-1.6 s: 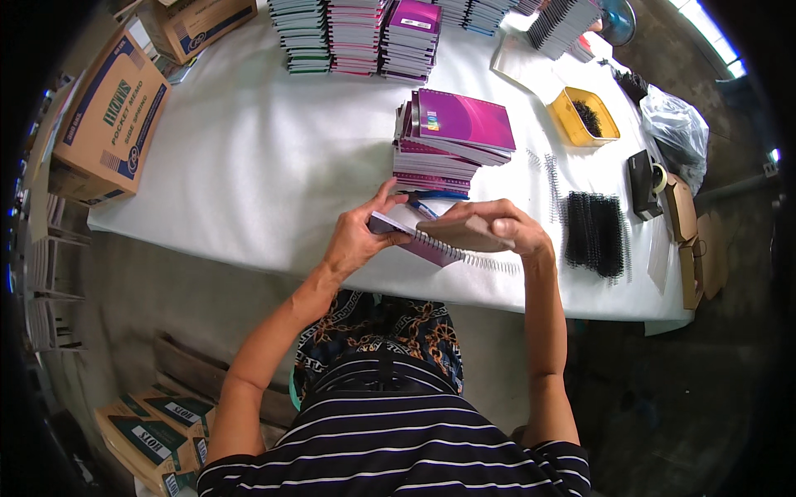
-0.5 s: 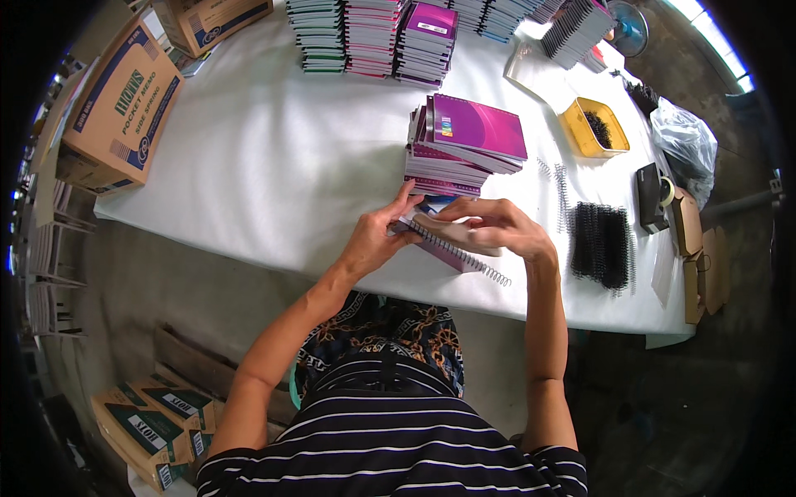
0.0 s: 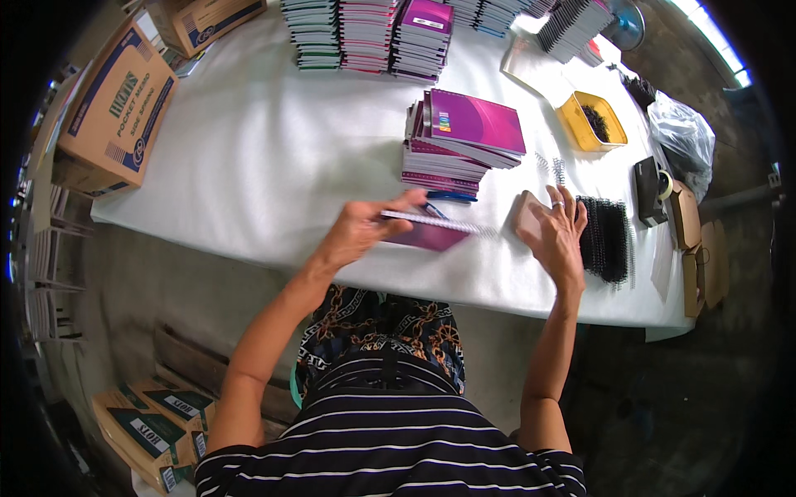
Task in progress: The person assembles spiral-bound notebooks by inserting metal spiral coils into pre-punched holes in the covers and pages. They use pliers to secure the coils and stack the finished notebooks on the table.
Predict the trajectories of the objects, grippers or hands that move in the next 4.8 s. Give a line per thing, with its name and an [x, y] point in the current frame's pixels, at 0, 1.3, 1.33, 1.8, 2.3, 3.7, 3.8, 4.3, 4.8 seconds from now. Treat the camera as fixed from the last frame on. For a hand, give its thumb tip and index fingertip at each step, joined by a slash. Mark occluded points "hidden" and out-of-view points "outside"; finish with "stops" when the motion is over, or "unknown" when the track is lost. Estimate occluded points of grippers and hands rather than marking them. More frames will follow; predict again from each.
purple notebook: [427, 232] [381, 224] [381, 223] [385, 219] [300, 158] [302, 164] stops
purple notebook: [476, 122] [476, 122] [476, 122] [476, 122] [476, 122] [406, 237] [397, 236] [400, 242] [398, 235]
blue-handled pliers: [438, 203] [403, 283] [403, 284] [402, 273] [478, 251] stops
black spiral coil: [440, 222] [389, 230] [387, 229] [398, 224] [321, 160] [328, 159] stops
black spiral coil: hidden hidden hidden hidden hidden [541, 159] [541, 159] [552, 138] [497, 238]
left hand: [404, 229]/[413, 193] [380, 260]/[379, 219] [381, 255]/[379, 213] [392, 245]/[391, 203] [319, 199]/[318, 157] [433, 253]/[448, 194] [431, 251]/[451, 205] [432, 255]/[450, 212] [437, 248]/[452, 205]
right hand: [514, 226]/[521, 206] [402, 293]/[407, 261] [399, 295]/[404, 262] [407, 281]/[404, 277] [473, 185]/[474, 170] [419, 252]/[426, 231] [446, 246]/[452, 223] [540, 139]/[538, 130] [475, 239]/[473, 221]

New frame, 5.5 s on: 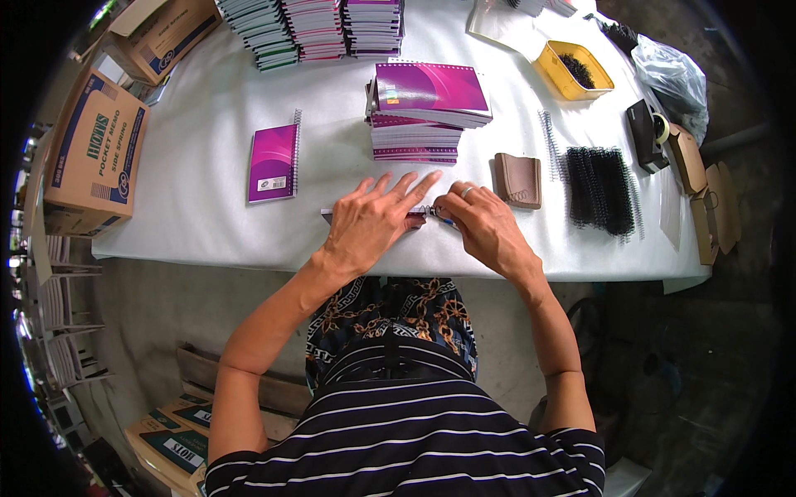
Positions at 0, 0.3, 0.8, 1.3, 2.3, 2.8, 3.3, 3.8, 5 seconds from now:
purple notebook: [373, 216] [367, 238] [359, 236] [382, 214] [390, 216] [393, 218] [380, 209] [379, 195] [269, 152]
brown pad: [519, 180] [511, 179] [436, 218] [429, 198] [398, 198] [376, 194] [496, 168] [511, 171] [511, 171]
black spiral coil: [443, 212] [447, 253] [450, 260] [441, 233] [401, 218] [400, 219] [381, 190] [382, 188] [244, 165]
left hand: [422, 222]/[439, 177] [412, 248]/[435, 218] [389, 245]/[402, 194] [389, 228]/[386, 161] [390, 217]/[350, 136] [385, 212]/[343, 138] [368, 207]/[377, 169] [382, 214]/[373, 167] [243, 154]/[247, 131]
right hand: [446, 216]/[443, 204] [499, 211]/[490, 184] [446, 233]/[415, 220] [425, 211]/[399, 192] [421, 196]/[399, 185] [419, 191]/[386, 179] [512, 186]/[506, 157] [438, 241]/[437, 211] [288, 185]/[272, 168]

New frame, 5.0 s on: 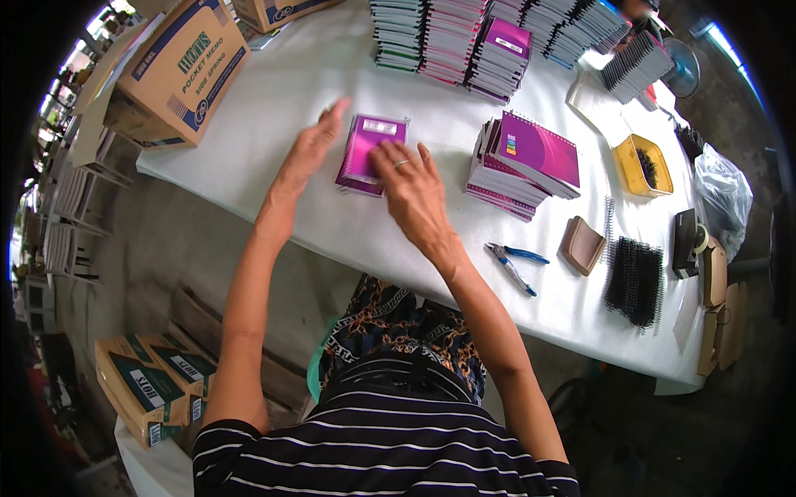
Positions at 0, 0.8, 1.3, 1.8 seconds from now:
purple notebook: [539, 150] [546, 171] [445, 247] [440, 252]
left hand: [340, 140]/[349, 119] [463, 179]/[435, 105] [430, 246]/[415, 174] [468, 265]/[494, 228]
right hand: [378, 186]/[370, 164] [576, 188]/[577, 199] [458, 264]/[465, 246] [561, 229]/[566, 214]

